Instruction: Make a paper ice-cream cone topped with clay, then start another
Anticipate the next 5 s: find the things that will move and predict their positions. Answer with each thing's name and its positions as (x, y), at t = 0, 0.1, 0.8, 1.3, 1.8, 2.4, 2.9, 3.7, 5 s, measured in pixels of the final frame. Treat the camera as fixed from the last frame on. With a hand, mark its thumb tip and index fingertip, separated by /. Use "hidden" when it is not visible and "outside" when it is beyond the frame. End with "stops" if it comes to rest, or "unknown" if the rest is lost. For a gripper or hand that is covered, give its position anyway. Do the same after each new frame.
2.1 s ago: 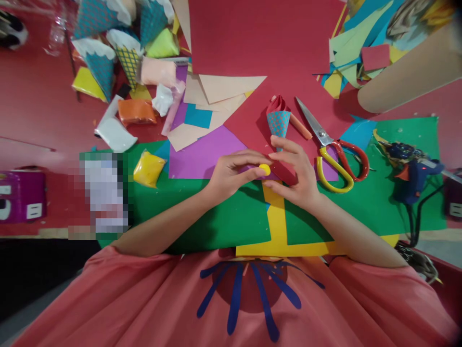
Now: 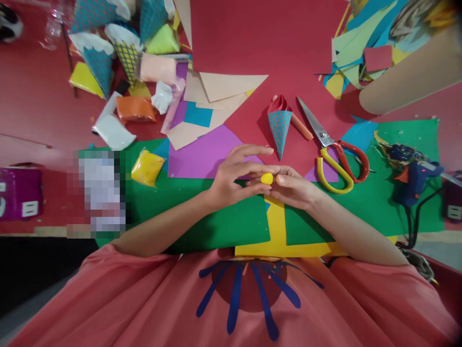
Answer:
yellow clay ball: (267, 178) (266, 178) (267, 177) (266, 177) (266, 179) (267, 177) (267, 175) (262, 176) (239, 155)
left hand: (270, 187)/(274, 172) (270, 186)/(272, 172) (270, 188)/(276, 169) (270, 185)/(273, 172) (269, 187)/(277, 172) (270, 188)/(281, 167) (267, 184)/(279, 166) (266, 180)/(268, 176) (236, 137)/(245, 161)
right hand: (275, 178)/(255, 174) (273, 175)/(256, 174) (271, 173)/(258, 174) (273, 173)/(258, 174) (272, 180)/(256, 179) (272, 181)/(259, 182) (275, 178)/(260, 172) (274, 175)/(258, 174) (271, 143)/(281, 104)

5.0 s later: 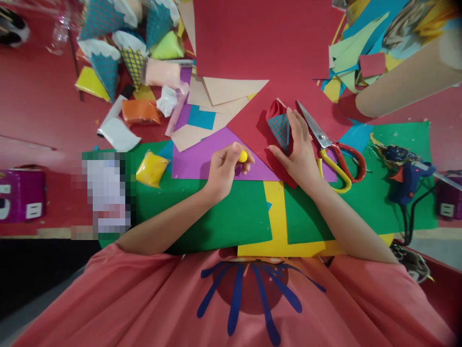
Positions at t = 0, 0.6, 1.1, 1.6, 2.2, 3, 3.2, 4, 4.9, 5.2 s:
yellow clay ball: (243, 156) (245, 152) (253, 143) (253, 146) (255, 149) (259, 145) (259, 146) (261, 146) (262, 147) (256, 150)
blue patterned paper cone with red folded top: (279, 125) (283, 138) (277, 164) (268, 173) (268, 174) (269, 168) stops
left hand: (241, 140)/(248, 162) (246, 146)/(246, 155) (256, 147)/(251, 138) (250, 142)/(251, 134) (254, 145)/(253, 142) (235, 143)/(260, 136) (237, 144)/(260, 139) (239, 150)/(258, 138) (239, 157)/(264, 141) (246, 153)/(256, 130)
right hand: (272, 145)/(282, 108) (279, 154)/(289, 111) (276, 174)/(272, 156) (267, 189)/(264, 167) (265, 188)/(262, 168) (265, 183)/(267, 162) (264, 183)/(267, 161) (265, 183)/(268, 159) stops

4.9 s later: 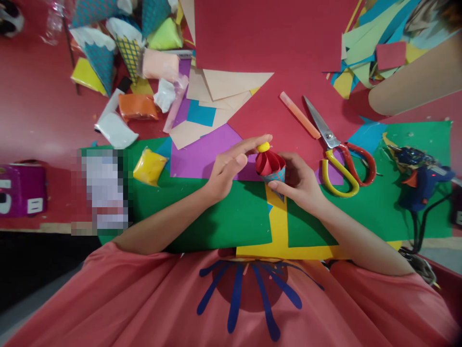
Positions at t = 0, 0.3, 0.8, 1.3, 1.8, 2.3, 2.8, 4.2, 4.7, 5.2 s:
yellow clay ball: (263, 147) (257, 150) (253, 158) (252, 164) (256, 158) (257, 157) (257, 160) (265, 163) stops
blue patterned paper cone with red folded top: (271, 169) (271, 170) (270, 176) (271, 179) (273, 175) (275, 174) (275, 174) (267, 186) (267, 187) (263, 187)
left hand: (238, 158)/(266, 140) (246, 154)/(257, 129) (258, 167)/(265, 151) (255, 165)/(266, 159) (260, 165)/(266, 150) (258, 158)/(261, 144) (256, 159)/(260, 156) (262, 166)/(271, 147) (265, 174)/(274, 147) (259, 163)/(268, 151)
right hand: (266, 185)/(270, 158) (267, 187)/(270, 157) (268, 193)/(270, 161) (282, 182)/(265, 173) (271, 190)/(266, 169) (260, 193)/(271, 160) (263, 187)/(266, 162) (261, 196)/(264, 171) (259, 200)/(264, 167) (262, 197)/(257, 168)

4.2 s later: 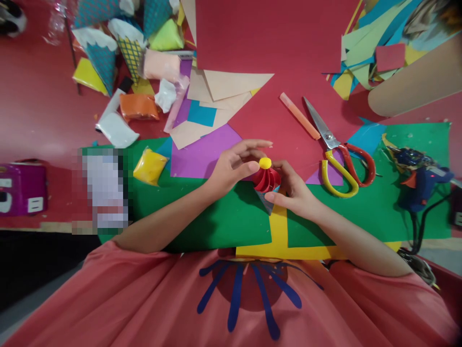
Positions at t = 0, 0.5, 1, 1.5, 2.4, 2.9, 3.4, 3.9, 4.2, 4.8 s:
yellow clay ball: (265, 163) (269, 161) (266, 160) (262, 164) (263, 162) (269, 158) (274, 126) (271, 108) stops
blue patterned paper cone with red folded top: (267, 186) (267, 187) (263, 187) (263, 189) (265, 188) (267, 188) (272, 157) (267, 139) (269, 136) (269, 136)
left hand: (261, 167)/(271, 147) (265, 174)/(273, 148) (259, 163)/(268, 151) (265, 166)/(269, 158) (266, 168)/(269, 152) (265, 171)/(267, 146) (269, 167)/(259, 135) (262, 160)/(258, 143) (255, 148)/(254, 138) (171, 113)/(163, 80)
right hand: (261, 196)/(264, 171) (259, 200)/(264, 167) (262, 197)/(257, 168) (255, 202)/(259, 177) (258, 199)/(262, 176) (263, 196)/(262, 171) (275, 167)/(275, 145) (275, 165)/(271, 152) (277, 165)/(273, 156) (304, 144)/(289, 152)

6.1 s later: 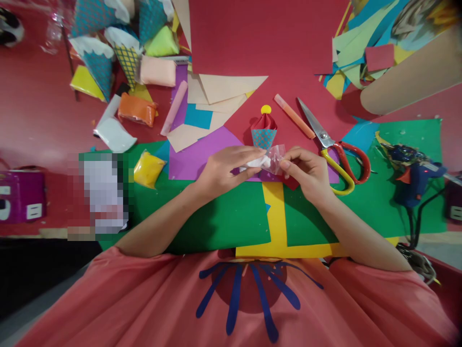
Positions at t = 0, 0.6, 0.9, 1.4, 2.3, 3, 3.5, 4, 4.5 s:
crumpled clear bag of white clay: (261, 162) (262, 165) (264, 167) (263, 175) (263, 177) (263, 167) (264, 177) (265, 172) (263, 169)
small piece of white clay: hidden hidden hidden hidden (277, 175) (286, 170) (283, 181) (288, 174) (285, 171)
left hand: (260, 169)/(267, 155) (262, 176)/(267, 152) (258, 172)/(265, 155) (264, 180)/(263, 172) (267, 182)/(259, 177) (262, 171)/(259, 162) (268, 182)/(264, 178) (267, 177)/(260, 170) (264, 171)/(261, 166)
right hand: (277, 161)/(280, 168) (272, 166)/(269, 157) (270, 172)/(265, 155) (266, 184)/(259, 163) (262, 190)/(260, 171) (271, 174)/(268, 161) (261, 185)/(260, 172) (270, 177)/(267, 173) (267, 179)/(262, 165)

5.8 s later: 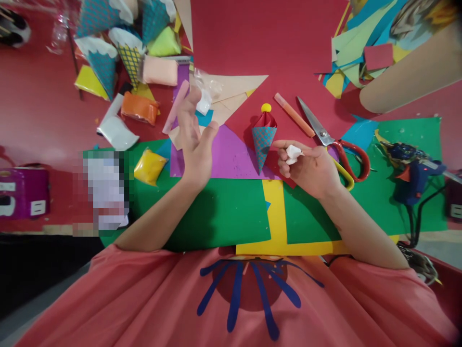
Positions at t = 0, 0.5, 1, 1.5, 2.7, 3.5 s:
small piece of white clay: (292, 153) (282, 159) (263, 173) (260, 170) (266, 173) (269, 171)
left hand: (214, 123)/(201, 94) (255, 166)/(258, 134) (270, 186)/(277, 158) (270, 177)/(264, 167) (267, 176)/(267, 169) (268, 181)/(270, 163)
right hand: (294, 145)/(278, 147) (283, 162)/(270, 150) (275, 170)/(259, 170) (263, 187)/(267, 148) (263, 182)/(263, 172) (271, 173)/(266, 169)

